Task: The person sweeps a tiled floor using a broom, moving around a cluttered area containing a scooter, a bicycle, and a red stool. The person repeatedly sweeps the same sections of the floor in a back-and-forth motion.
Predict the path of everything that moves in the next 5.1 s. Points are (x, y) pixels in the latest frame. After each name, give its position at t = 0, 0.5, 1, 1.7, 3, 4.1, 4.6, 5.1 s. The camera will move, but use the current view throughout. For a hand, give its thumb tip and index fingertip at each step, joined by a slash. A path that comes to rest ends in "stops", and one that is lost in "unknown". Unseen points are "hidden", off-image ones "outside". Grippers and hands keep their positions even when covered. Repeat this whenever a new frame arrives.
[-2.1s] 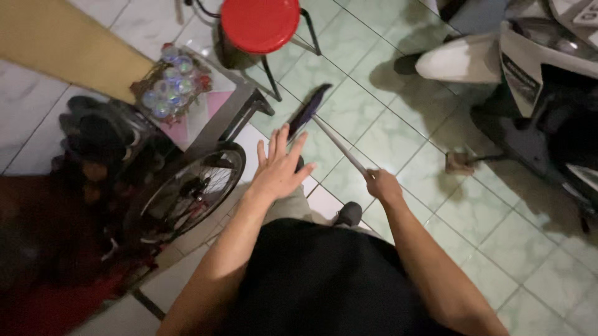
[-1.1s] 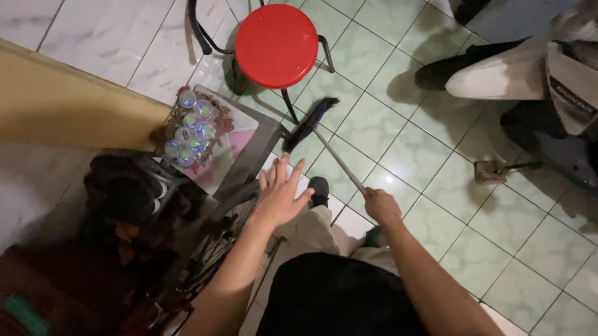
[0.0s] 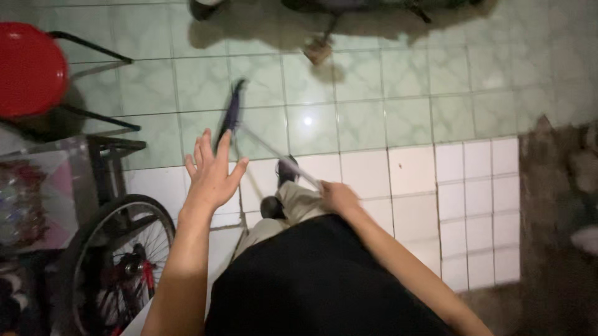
broom with purple head and grey handle: (247, 132) (322, 186) (474, 238) (468, 153) outside outside outside outside
left hand: (246, 161)/(226, 133) (290, 224)/(274, 192) (418, 224)/(412, 191) (504, 144)/(507, 112) outside outside outside outside
right hand: (321, 192)/(321, 184) (383, 237)/(383, 238) (510, 303)/(509, 299) (503, 222)/(497, 223) outside outside outside outside

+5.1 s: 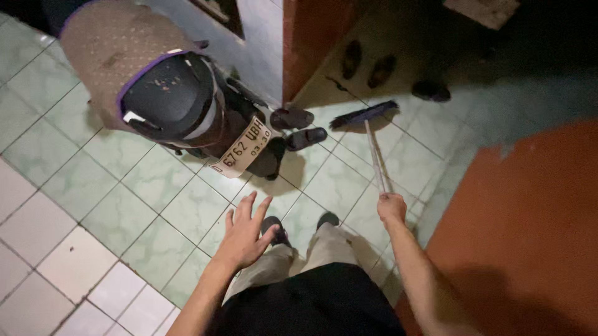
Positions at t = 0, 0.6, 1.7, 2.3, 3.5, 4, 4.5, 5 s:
broom with purple head and grey handle: (369, 131) (360, 129) (381, 129) (387, 134) (405, 166) (429, 206) (316, 328) (342, 241)
left hand: (276, 228)/(268, 198) (322, 187)/(308, 162) (336, 178)/(321, 153) (307, 169)/(297, 143) (343, 228)/(327, 200) (387, 329)/(359, 311) outside outside
right hand: (382, 194)/(380, 201) (400, 183)/(400, 187) (420, 189)/(418, 196) (416, 194)/(413, 198) (461, 227)/(461, 224) (482, 225)/(485, 228) (377, 297)/(375, 290) (395, 240)/(400, 232)

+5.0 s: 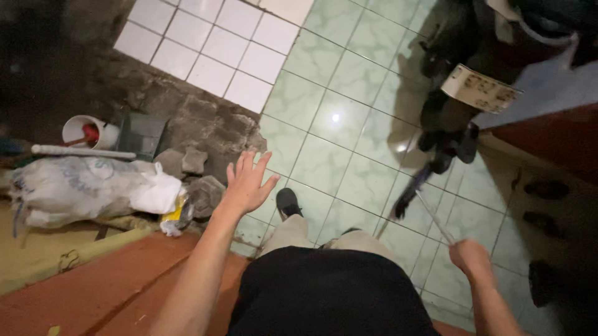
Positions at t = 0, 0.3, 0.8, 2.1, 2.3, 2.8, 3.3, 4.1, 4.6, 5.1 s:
broom with purple head and grey handle: (421, 198) (301, 145) (285, 84) outside outside outside outside outside outside outside
left hand: (277, 178)/(268, 152) (249, 164)/(236, 139) (228, 116)/(210, 96) outside outside outside outside outside outside outside
right hand: (451, 245)/(456, 249) (350, 188)/(355, 193) (371, 123)/(373, 120) outside outside outside outside outside outside outside

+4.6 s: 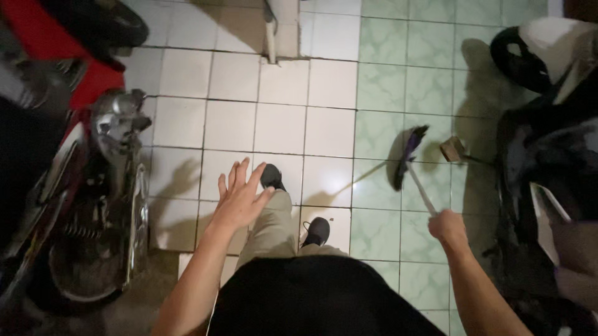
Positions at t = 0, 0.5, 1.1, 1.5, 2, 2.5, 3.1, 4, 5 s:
broom with purple head and grey handle: (412, 172) (271, 141) (430, 101) (337, 92) (412, 17) outside (467, 9) outside outside
left hand: (272, 190)/(262, 164) (260, 112)/(255, 87) (288, 68)/(276, 45) (362, 27)/(353, 3) outside outside outside outside outside
right hand: (431, 219)/(439, 219) (316, 170)/(318, 172) (446, 130)/(452, 123) (375, 113)/(375, 117) (442, 79)/(441, 89) (436, 10)/(432, 20) (479, 59)/(472, 70) outside outside/(466, 10)

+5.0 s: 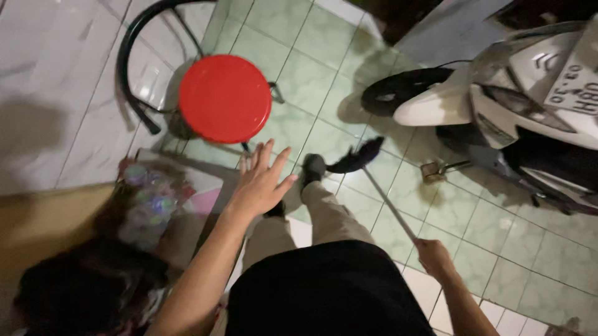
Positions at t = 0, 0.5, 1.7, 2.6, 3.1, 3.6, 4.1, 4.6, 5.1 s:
broom with purple head and grey handle: (367, 174) (283, 165) (287, 254) (333, 288) (485, 323) (423, 314) outside outside outside
left hand: (294, 178)/(287, 148) (274, 222)/(261, 197) (314, 332)/(288, 321) outside/(373, 324) outside outside outside outside outside
right hand: (416, 244)/(418, 238) (348, 219)/(346, 218) (364, 254)/(364, 251) (392, 322)/(385, 316) outside outside outside outside outside

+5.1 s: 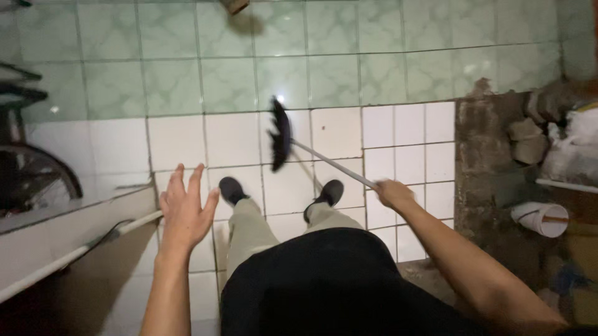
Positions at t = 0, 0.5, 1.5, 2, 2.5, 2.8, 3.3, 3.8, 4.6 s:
broom with purple head and grey handle: (299, 145) (418, 161) (446, 137) (425, 96) (515, 177) (514, 93) (470, 56) (489, 112) (423, 206)
left hand: (218, 191)/(199, 164) (334, 167)/(324, 135) (399, 65)/(400, 31) (466, 117)/(464, 88) (492, 107)/(488, 79) (515, 79)/(510, 54) (513, 71)/(502, 48) (540, 157)/(519, 137) (490, 266)/(466, 250)
right hand: (374, 187)/(377, 188) (462, 217)/(462, 217) (480, 190)/(479, 197) (466, 153)/(459, 158) (547, 239)/(545, 242) (540, 174)/(540, 173) (529, 106)/(521, 104) (557, 157)/(552, 155) (493, 207)/(487, 202)

